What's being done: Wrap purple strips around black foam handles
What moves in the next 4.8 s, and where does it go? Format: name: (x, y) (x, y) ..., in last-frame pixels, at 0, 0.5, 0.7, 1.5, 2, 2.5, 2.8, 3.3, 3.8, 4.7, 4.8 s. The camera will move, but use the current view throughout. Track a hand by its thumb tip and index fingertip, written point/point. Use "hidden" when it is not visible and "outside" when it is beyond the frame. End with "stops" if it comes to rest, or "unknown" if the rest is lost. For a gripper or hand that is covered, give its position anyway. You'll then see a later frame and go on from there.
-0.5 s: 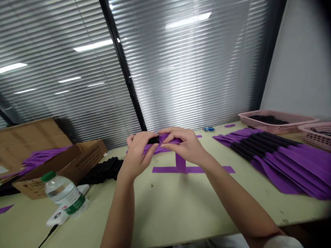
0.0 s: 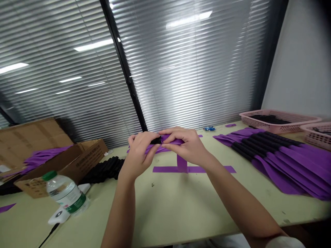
black foam handle: (155, 141) (155, 142) (156, 142) (149, 140) (151, 141) (146, 139) (147, 139) (154, 141) (148, 139) (148, 144) (148, 144)
purple fabric strip: (175, 142) (175, 143) (175, 143) (172, 142) (173, 143) (170, 140) (168, 138) (173, 143) (170, 139) (167, 142) (167, 142)
left hand: (157, 144)/(161, 137) (158, 145)/(162, 139) (158, 145)/(161, 140) (153, 143)/(155, 137) (155, 145)/(157, 138) (150, 141)/(152, 136) (151, 142)/(152, 136) (157, 144)/(159, 138) (153, 143)/(155, 136) (154, 148)/(157, 139) (154, 148)/(158, 139)
right hand: (163, 144)/(163, 146) (162, 145)/(162, 147) (162, 145)/(162, 146) (162, 143)/(162, 143) (162, 141)/(162, 143) (162, 146)/(158, 137) (164, 142)/(161, 140) (164, 142)/(161, 142) (165, 146)/(162, 137) (165, 143)/(162, 145) (165, 143)/(161, 145)

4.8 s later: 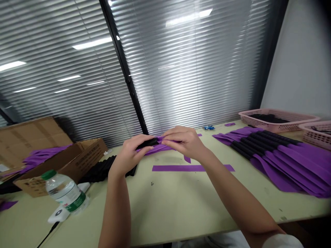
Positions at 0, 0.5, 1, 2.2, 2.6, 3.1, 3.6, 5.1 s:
purple fabric strip: (165, 141) (167, 140) (165, 138) (170, 140) (170, 140) (169, 142) (162, 142) (172, 144)
left hand: (153, 147)/(156, 138) (150, 145)/(153, 136) (149, 145)/(151, 135) (151, 146)/(153, 137) (151, 145)/(152, 137) (153, 145)/(154, 138) (147, 145)/(148, 137) (152, 145)/(154, 137)
right hand: (163, 142)/(160, 143) (164, 145)/(157, 138) (165, 141)/(161, 139) (163, 141)/(164, 143) (163, 140)/(163, 141) (160, 142)/(159, 142) (158, 144)/(151, 139) (164, 143)/(164, 147)

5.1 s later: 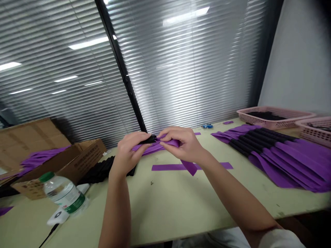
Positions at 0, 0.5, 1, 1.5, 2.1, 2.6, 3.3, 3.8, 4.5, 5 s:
black foam handle: (147, 141) (147, 141) (146, 141) (142, 139) (140, 139) (144, 140) (143, 140) (143, 141) (144, 142) (147, 142)
purple fabric strip: (171, 143) (170, 143) (167, 143) (163, 139) (159, 135) (160, 136) (160, 136) (158, 139) stops
right hand: (162, 142)/(162, 146) (161, 141)/(159, 144) (157, 143)/(153, 143) (158, 143)/(152, 135) (159, 140)/(153, 137) (159, 141)/(153, 138) (163, 144)/(158, 140) (160, 144)/(158, 145) (159, 142)/(161, 145) (159, 143)/(161, 145)

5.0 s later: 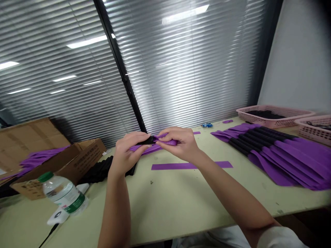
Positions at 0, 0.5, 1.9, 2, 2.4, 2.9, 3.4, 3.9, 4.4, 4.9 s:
right hand: (158, 142)/(161, 145) (158, 143)/(157, 145) (160, 138)/(158, 137) (160, 139)/(157, 138) (158, 141)/(155, 141) (158, 141)/(154, 140) (163, 140)/(157, 138) (161, 142)/(157, 139) (158, 142)/(158, 141) (159, 141)/(159, 143)

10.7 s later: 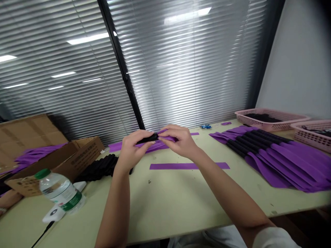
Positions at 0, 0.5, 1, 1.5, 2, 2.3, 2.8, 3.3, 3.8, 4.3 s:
black foam handle: (147, 139) (147, 144) (147, 141) (138, 142) (128, 143) (124, 144) (124, 144) (132, 144) (154, 155) (160, 158)
purple fabric strip: (159, 134) (156, 135) (158, 153) (151, 148) (141, 149) (137, 149) (137, 148) (144, 153) (151, 172) (156, 175)
left hand: (155, 142)/(155, 135) (157, 146)/(157, 145) (149, 130)/(139, 126) (132, 125)/(127, 129) (113, 125)/(109, 127) (108, 126)/(105, 128) (107, 126)/(104, 128) (121, 124)/(122, 124) (160, 131)/(162, 137) (171, 138)/(174, 141)
right hand: (161, 138)/(158, 138) (180, 120)/(180, 110) (157, 137)/(155, 144) (151, 149)/(151, 154) (147, 151)/(153, 157) (147, 152)/(153, 157) (147, 154)/(154, 159) (150, 159)/(160, 162) (162, 130)/(162, 132) (169, 121)/(171, 129)

